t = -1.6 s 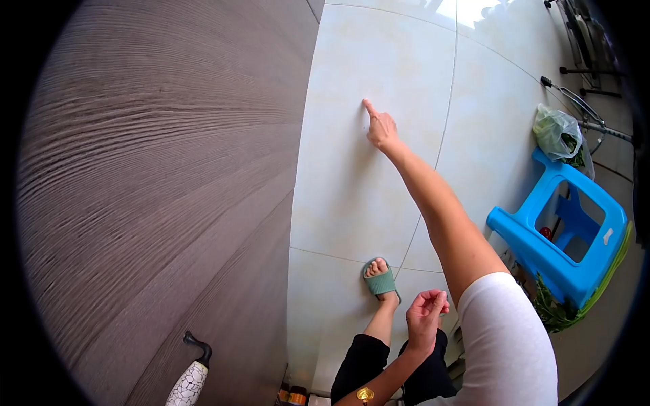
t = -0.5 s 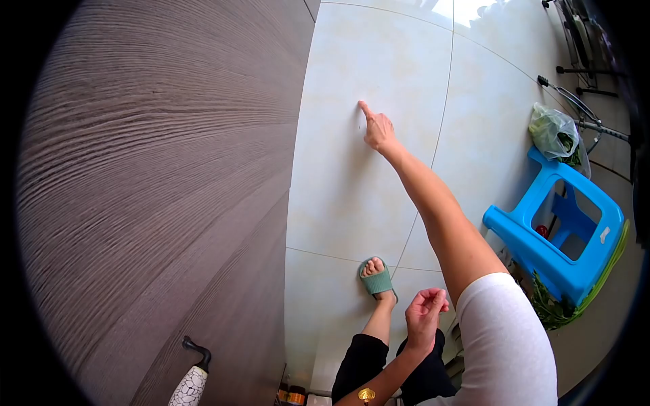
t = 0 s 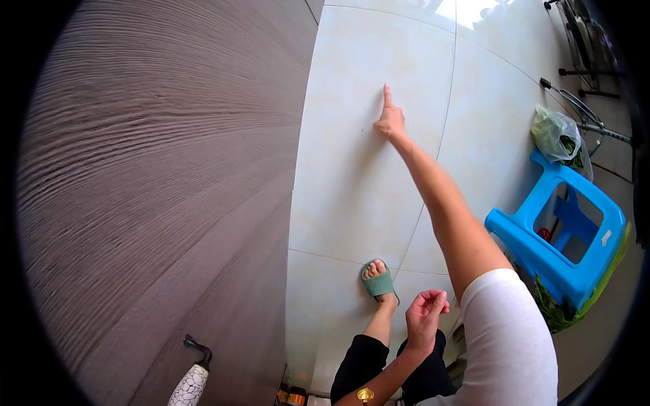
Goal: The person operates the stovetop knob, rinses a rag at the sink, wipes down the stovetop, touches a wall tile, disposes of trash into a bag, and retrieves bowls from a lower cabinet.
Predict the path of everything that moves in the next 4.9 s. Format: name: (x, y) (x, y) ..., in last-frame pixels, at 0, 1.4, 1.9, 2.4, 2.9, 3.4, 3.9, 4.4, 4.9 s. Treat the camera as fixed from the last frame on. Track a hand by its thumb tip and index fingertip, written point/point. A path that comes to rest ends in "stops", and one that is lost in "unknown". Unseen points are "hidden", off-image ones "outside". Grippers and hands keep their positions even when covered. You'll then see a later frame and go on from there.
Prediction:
left hand: (442, 297)/(441, 294) (444, 309)/(443, 307) (417, 318)/(417, 317) (434, 389)/(432, 388) outside outside outside unknown
right hand: (382, 122)/(385, 88) (380, 154)/(364, 134) (377, 243)/(375, 230) (454, 387)/(450, 382) unknown

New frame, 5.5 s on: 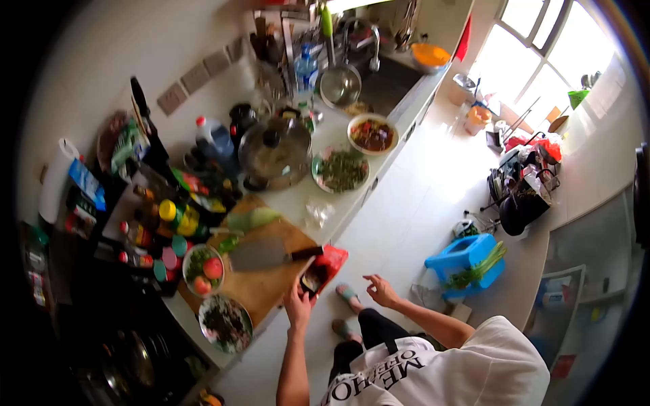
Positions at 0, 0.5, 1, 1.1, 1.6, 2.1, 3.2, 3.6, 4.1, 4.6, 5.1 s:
white bowl with dark rim: hidden hidden hidden hidden hidden hidden hidden hidden (304, 257) (341, 296) (338, 300)
gray-brown wood-grain cabinet door: hidden hidden (291, 307) (289, 307) (311, 301) (373, 265) (365, 250) stops
left hand: (307, 290)/(302, 284) (317, 333)/(311, 325) (281, 302)/(274, 300) (279, 303)/(273, 301) (341, 326)/(335, 323) (401, 287)/(398, 280) (295, 263)/(291, 260) (286, 250)/(285, 249) (299, 265)/(297, 261) (324, 290)/(320, 284) (300, 269)/(299, 264)
right hand: (369, 288)/(365, 277) (348, 285)/(343, 275) (372, 310)/(368, 308) (372, 312)/(368, 310) (372, 313)/(369, 306) (387, 279)/(387, 272) (337, 335)/(334, 333) (330, 334)/(326, 332) (331, 314)/(332, 308) (345, 306)/(346, 299) (344, 308)/(344, 301)

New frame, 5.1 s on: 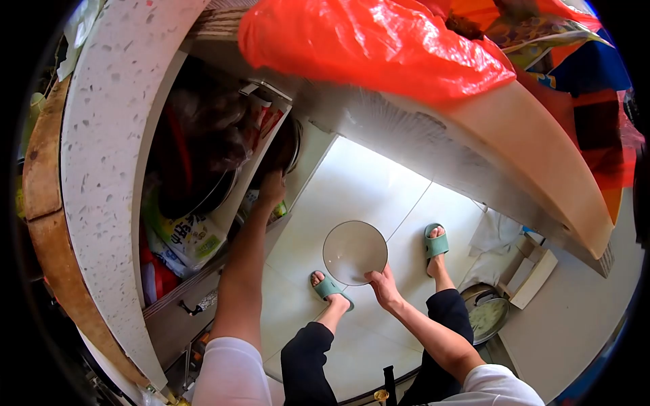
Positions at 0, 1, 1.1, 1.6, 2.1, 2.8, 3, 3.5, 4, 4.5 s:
white bowl with dark rim: (355, 253) (385, 245) (395, 243) (402, 244) (394, 248) (385, 254) (381, 260) (385, 270) (391, 270) (386, 269)
amber-brown ceramic dish: hidden (298, 194) (311, 211) (338, 217) (345, 224) (349, 226) (349, 227) (352, 227) (352, 229) (339, 243)
stainless steel basin: (285, 146) (296, 193) (309, 209) (338, 215) (343, 223) stops
left hand: (281, 182)/(281, 170) (294, 252)/(300, 235) (307, 266)/(311, 249) (336, 253)/(344, 242) (355, 255)/(356, 255) (360, 257)/(361, 253) (361, 258)/(360, 257) (366, 261)/(363, 255) (368, 260)/(360, 258) (324, 247)/(325, 251)
right hand: (367, 276)/(369, 252) (387, 270)/(400, 251) (396, 267)/(409, 250) (404, 269)/(410, 257) (395, 275)/(402, 262) (390, 278)/(394, 270) (386, 283)/(392, 275) (389, 290)/(396, 276) (395, 290)/(401, 276) (390, 290)/(397, 274)

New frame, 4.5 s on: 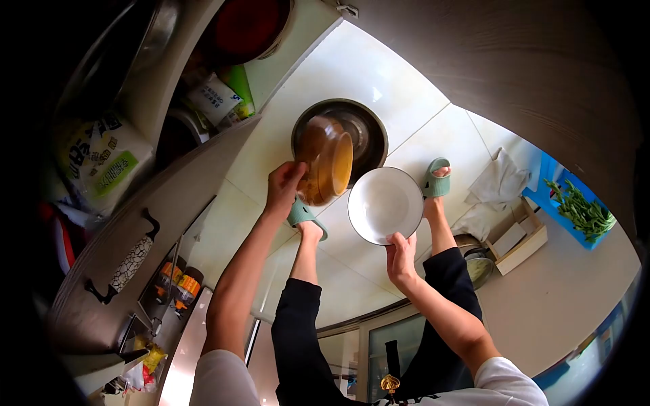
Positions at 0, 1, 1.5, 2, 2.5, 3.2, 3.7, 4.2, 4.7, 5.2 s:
white bowl with dark rim: (386, 206) (362, 152) (360, 152) (359, 168) (358, 170) (261, 87) hidden hidden hidden hidden
amber-brown ceramic dish: (325, 160) (310, 229) (304, 240) (292, 266) (272, 306) (259, 332) outside hidden hidden hidden
stainless steel basin: (347, 137) (347, 137) (333, 141) (348, 149) (316, 124) (263, 17) hidden hidden hidden hidden
gray-brown wood-grain cabinet door: (493, 61) (493, 61) (493, 61) (493, 61) (493, 61) (493, 61) (493, 61) (493, 61) (505, 44) (397, 253)
left hand: (302, 165)/(303, 170) (300, 266)/(302, 268) (297, 284)/(296, 285) (283, 309)/(284, 309) (266, 347)/(266, 344) (258, 380)/(257, 372) outside unknown
right hand: (389, 237)/(398, 214) (381, 157)/(388, 157) (377, 160)/(382, 155) (380, 172)/(381, 177) (383, 168)/(377, 176) (281, 80)/(284, 90) unknown

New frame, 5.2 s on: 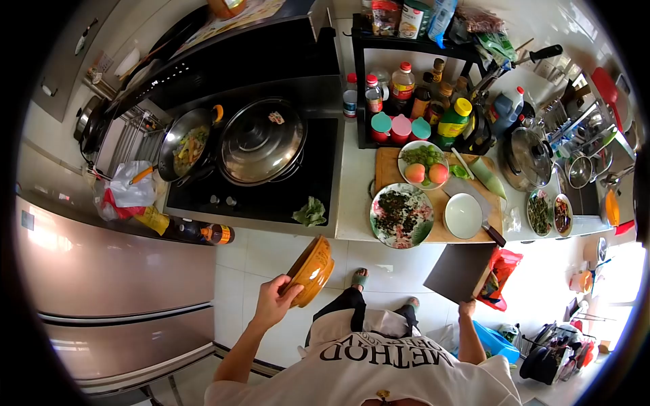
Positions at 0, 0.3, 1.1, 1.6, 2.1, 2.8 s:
amber-brown ceramic dish: (309, 271) (313, 276) (354, 309) (299, 285) (285, 231) (319, 241)
gray-brown wood-grain cabinet door: (460, 272) (442, 257) stops
left hand: (301, 286)/(293, 289) (318, 305)/(308, 301) (333, 337)/(319, 310) (234, 264)/(232, 253) (213, 203)/(216, 195) (215, 202)/(217, 196)
right hand: (464, 299)/(469, 297) (399, 278)/(379, 285) (390, 328)/(380, 308) (331, 305)/(325, 293) (287, 263)/(288, 256) (312, 275)/(316, 265)

